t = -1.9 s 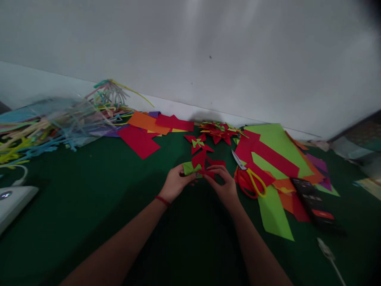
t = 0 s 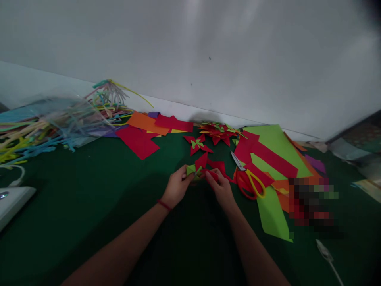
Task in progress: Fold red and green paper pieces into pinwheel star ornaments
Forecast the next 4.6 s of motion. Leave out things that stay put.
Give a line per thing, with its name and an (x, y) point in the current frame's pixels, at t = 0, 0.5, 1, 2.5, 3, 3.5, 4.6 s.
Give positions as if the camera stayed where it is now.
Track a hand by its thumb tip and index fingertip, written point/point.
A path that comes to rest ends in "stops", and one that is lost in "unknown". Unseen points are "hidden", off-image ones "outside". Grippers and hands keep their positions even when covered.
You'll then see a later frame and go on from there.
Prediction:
left hand: (195, 173)/(195, 173) (197, 175)/(197, 176) (198, 178)/(196, 181) (193, 168)/(194, 176) (194, 168)/(198, 172) (201, 176)/(201, 169) (187, 163)/(196, 166)
right hand: (208, 173)/(202, 177) (207, 177)/(204, 180) (205, 181)/(203, 183) (206, 176)/(208, 180) (207, 176)/(204, 181) (205, 178)/(201, 182) (213, 172)/(210, 165)

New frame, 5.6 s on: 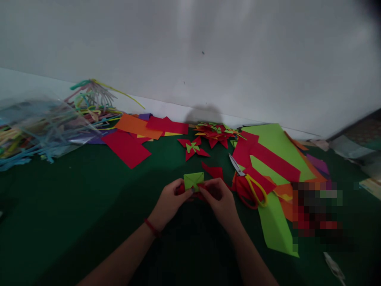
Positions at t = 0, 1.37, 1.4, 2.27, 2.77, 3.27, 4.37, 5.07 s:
left hand: (194, 189)/(195, 182) (192, 189)/(191, 193) (192, 190)/(191, 193) (191, 192)/(191, 193) (190, 193)/(186, 198) (191, 195)/(189, 196) (192, 190)/(194, 191) (190, 184)/(193, 189)
right hand: (203, 189)/(206, 186) (203, 191)/(203, 190) (203, 191)/(203, 190) (202, 193)/(207, 194) (200, 194)/(206, 197) (200, 194)/(206, 198) (201, 191)/(202, 193) (200, 188)/(200, 190)

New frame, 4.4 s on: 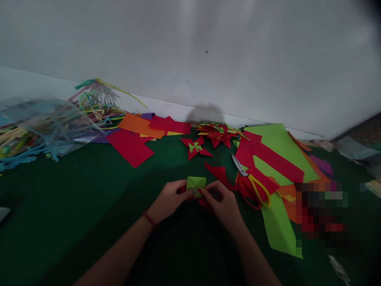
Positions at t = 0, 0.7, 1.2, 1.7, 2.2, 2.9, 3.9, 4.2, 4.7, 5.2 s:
left hand: (195, 189)/(197, 190) (193, 184)/(196, 189) (192, 182)/(195, 188) (194, 188)/(194, 175) (194, 198)/(199, 193) (197, 198)/(198, 194) (196, 194)/(199, 183) (189, 187)/(187, 185) (194, 188)/(194, 183) (195, 185)/(196, 181)
right hand: (204, 190)/(205, 193) (203, 188)/(203, 189) (204, 189)/(204, 189) (203, 189)/(203, 187) (204, 191)/(202, 188) (203, 191)/(203, 188) (203, 193)/(202, 191) (203, 192)/(204, 191) (205, 188)/(205, 187) (207, 188)/(205, 183)

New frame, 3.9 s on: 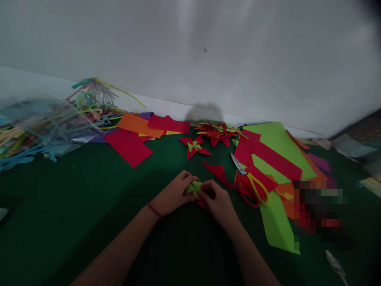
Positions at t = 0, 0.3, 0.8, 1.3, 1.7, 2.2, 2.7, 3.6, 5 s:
green and red paper pinwheel with two red points: (196, 190) (194, 191) (195, 185) (196, 181) (198, 181) (198, 181) (199, 181) (198, 182) (199, 186)
left hand: (195, 193)/(198, 182) (188, 186)/(186, 184) (193, 187)/(193, 182) (194, 184)/(195, 180) (194, 185)/(197, 180) (193, 184)/(198, 180) (195, 184)/(198, 179) (195, 185)/(196, 182) (196, 190)/(197, 187)
right hand: (202, 192)/(201, 189) (202, 191)/(203, 190) (204, 187)/(204, 186) (206, 187)/(204, 182) (207, 187)/(205, 186) (207, 187)/(206, 187) (208, 186)/(210, 182) (207, 186)/(210, 191) (205, 192)/(204, 193)

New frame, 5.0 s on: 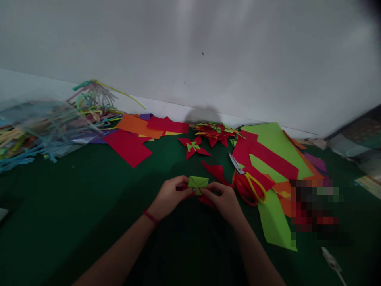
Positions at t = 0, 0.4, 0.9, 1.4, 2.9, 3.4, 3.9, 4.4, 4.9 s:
green and red paper pinwheel with two red points: (198, 185) (197, 185) (197, 186) (192, 183) (188, 184) (192, 185) (183, 178) (181, 182) (190, 184)
left hand: (195, 189)/(196, 186) (194, 189)/(197, 184) (194, 190)/(194, 188) (195, 188)/(197, 180) (196, 186)/(193, 186) (193, 190)/(200, 175) (202, 197)/(201, 177) (208, 182)/(200, 164) (194, 166)/(191, 155)
right hand: (204, 190)/(203, 192) (203, 191)/(203, 192) (202, 192)/(203, 192) (202, 191)/(201, 188) (199, 193)/(199, 191) (214, 184)/(214, 170) (232, 177)/(227, 171) (231, 176)/(225, 172) (229, 178)/(223, 174)

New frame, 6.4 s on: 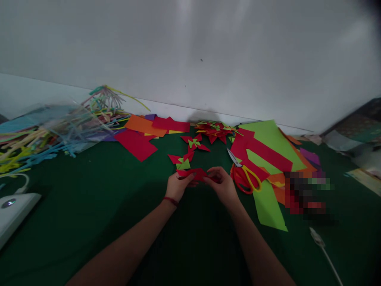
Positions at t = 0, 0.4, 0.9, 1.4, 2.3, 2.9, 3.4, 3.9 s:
left hand: (196, 173)/(195, 173) (195, 170)/(197, 174) (196, 174)/(196, 174) (199, 184)/(198, 183) (199, 179)/(198, 179) (197, 175)/(200, 178) (199, 180)/(201, 179) (198, 179)/(200, 179)
right hand: (205, 177)/(208, 172) (212, 171)/(212, 169) (211, 174)/(211, 175) (211, 173)/(213, 162) (205, 185)/(203, 183) (205, 177)/(209, 175) (203, 178)/(202, 177) (204, 176)/(204, 177)

